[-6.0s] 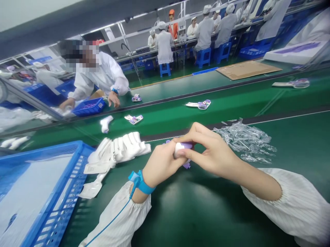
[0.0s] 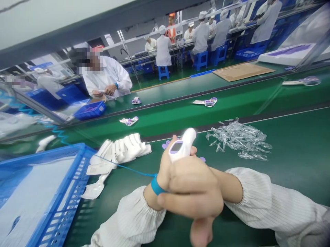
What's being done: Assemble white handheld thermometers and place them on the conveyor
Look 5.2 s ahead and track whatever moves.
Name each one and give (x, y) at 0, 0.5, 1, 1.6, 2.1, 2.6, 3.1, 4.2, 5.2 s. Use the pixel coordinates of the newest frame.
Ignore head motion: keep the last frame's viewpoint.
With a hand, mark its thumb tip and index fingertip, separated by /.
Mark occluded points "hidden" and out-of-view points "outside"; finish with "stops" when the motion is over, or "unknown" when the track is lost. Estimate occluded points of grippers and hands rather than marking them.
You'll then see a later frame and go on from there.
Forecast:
white and purple thermometer: (181, 146) (179, 166) (173, 153) (165, 132) (149, 113) (139, 117) stops
white and purple thermometer body: (206, 103) (206, 103) (206, 103) (206, 103) (206, 103) (160, 104) (195, 169) (192, 174) (201, 175)
right hand: outside/(154, 192) (202, 167)/(158, 143) (192, 137)/(170, 132) (173, 139)/(179, 143) (160, 115)/(163, 111) (176, 110)/(171, 110) (216, 171)/(215, 187) (200, 173)/(201, 173) (241, 129)/(237, 130)

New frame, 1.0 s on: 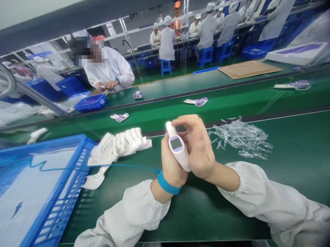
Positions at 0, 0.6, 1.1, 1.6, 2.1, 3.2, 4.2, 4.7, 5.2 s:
white and purple thermometer: (178, 148) (170, 127) (152, 108) (142, 112) stops
white and purple thermometer body: (197, 102) (197, 102) (197, 102) (158, 97) (196, 166) (193, 171) (201, 172) stops
right hand: (197, 133)/(174, 128) (175, 136)/(181, 140) (162, 111)/(165, 107) (179, 107)/(173, 107) (217, 168)/(215, 183) (200, 170)/(201, 170) (243, 128)/(239, 130) (263, 113)/(250, 119) (270, 113)/(270, 129)

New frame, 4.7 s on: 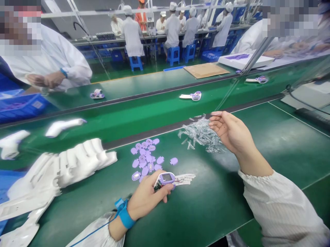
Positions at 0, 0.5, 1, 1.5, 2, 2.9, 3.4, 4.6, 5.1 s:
right hand: (221, 110)/(212, 115) (227, 110)/(227, 124) (221, 113)/(221, 116) (208, 123)/(206, 124) (204, 124)/(208, 122) (207, 124)/(204, 118) (204, 122)/(207, 125) (247, 112)/(239, 115) (219, 116)/(214, 116)

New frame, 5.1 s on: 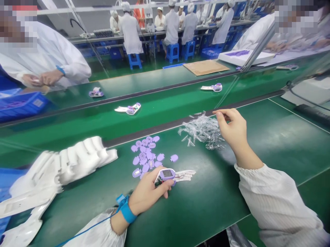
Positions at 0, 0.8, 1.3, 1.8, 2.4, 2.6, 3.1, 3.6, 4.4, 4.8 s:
white and purple thermometer body: (172, 176) (174, 181) (173, 178) (173, 178) (168, 164) (160, 164) (160, 161) (163, 164) (176, 157) (171, 163)
white plastic half shell: hidden hidden hidden (73, 188) (144, 120) (167, 139) (163, 166) (165, 168) (176, 160) (171, 166)
white plastic half shell: hidden hidden (96, 178) (115, 178) (115, 178) (115, 178) (115, 178) (115, 178) (113, 178) (60, 205)
white plastic half shell: hidden hidden (89, 141) (89, 143) (96, 152) stops
left hand: (173, 179)/(170, 181) (177, 195)/(176, 183) (175, 189)/(174, 181) (174, 188)/(179, 175) (159, 160)/(166, 162) (145, 148)/(166, 160) (162, 170)/(163, 159) (164, 172)/(164, 161) (136, 188)/(139, 172) (94, 200)/(100, 190)
right hand: (217, 113)/(213, 113) (94, 143)/(76, 150) (96, 166)/(85, 166) (83, 172)/(82, 173) (141, 130)/(145, 129) (169, 149)/(166, 138) (173, 164)/(163, 152) (172, 168)/(168, 159) (178, 157)/(172, 150) (174, 163)/(167, 156)

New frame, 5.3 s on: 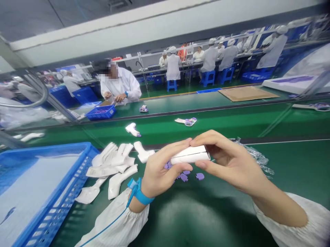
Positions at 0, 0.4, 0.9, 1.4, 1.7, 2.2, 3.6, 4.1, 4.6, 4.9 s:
white and purple thermometer body: (189, 155) (176, 146) (183, 155) (184, 159) (170, 155) (165, 146) (177, 163) (178, 159) (184, 152) (184, 151)
white plastic half shell: (189, 158) (176, 147) (181, 157) (184, 160) (170, 155) (165, 146) (176, 164) (177, 159) (184, 153) (184, 151)
purple oval battery cover: (200, 176) (200, 176) (200, 176) (200, 176) (200, 176) (195, 171) (184, 160) (185, 156) (196, 156) (201, 157)
left hand: (192, 169)/(192, 144) (183, 161)/(187, 142) (182, 164)/(182, 142) (180, 171)/(180, 156) (176, 156)/(170, 154) (173, 144)/(168, 143) (186, 172)/(185, 168) (184, 165)/(181, 157) (182, 155)/(185, 149) (180, 153)/(183, 149)
right hand: (195, 162)/(191, 148) (185, 155)/(185, 147) (183, 168)/(176, 146) (188, 158)/(183, 149) (201, 179)/(196, 168) (197, 174)/(192, 171) (182, 165)/(177, 160) (181, 156)/(184, 156) (185, 154)/(182, 151) (183, 152)/(181, 149)

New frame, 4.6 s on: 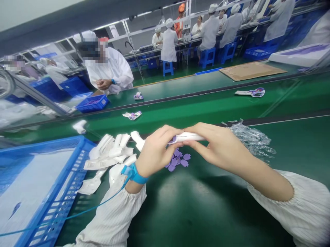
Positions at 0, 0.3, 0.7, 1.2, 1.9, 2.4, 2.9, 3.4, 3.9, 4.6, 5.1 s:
white and purple thermometer body: (185, 138) (184, 137) (191, 123) (198, 137) (188, 130) (158, 104) stops
white and purple thermometer body: (252, 93) (252, 93) (252, 93) (252, 93) (252, 93) (252, 93) (203, 96) (161, 132) (175, 136) (177, 138) (182, 139)
white plastic half shell: (185, 139) (184, 138) (191, 123) (198, 137) (188, 129) (158, 104) stops
purple oval battery cover: (201, 143) (209, 142) (220, 142) (238, 157) (228, 146) hidden hidden hidden hidden hidden hidden
clear plastic film strip: hidden hidden hidden hidden hidden hidden hidden hidden hidden (200, 117) (229, 125)
left hand: (182, 142)/(185, 135) (180, 139)/(183, 136) (172, 136)/(180, 128) (176, 139)/(185, 136) (171, 133)/(173, 119) (151, 133)/(162, 127) (181, 156)/(185, 156) (159, 116)/(170, 132) (178, 136)/(173, 134) (179, 137)/(174, 136) (179, 139)/(174, 137)
right hand: (185, 141)/(182, 137) (184, 138)/(181, 136) (191, 124)/(190, 134) (188, 140)/(205, 153) (190, 130)/(190, 140) (189, 107)/(192, 102) (198, 107)/(199, 101) (196, 131)/(178, 136) (188, 135)/(189, 134) (215, 121)/(218, 124) (240, 136)/(237, 135)

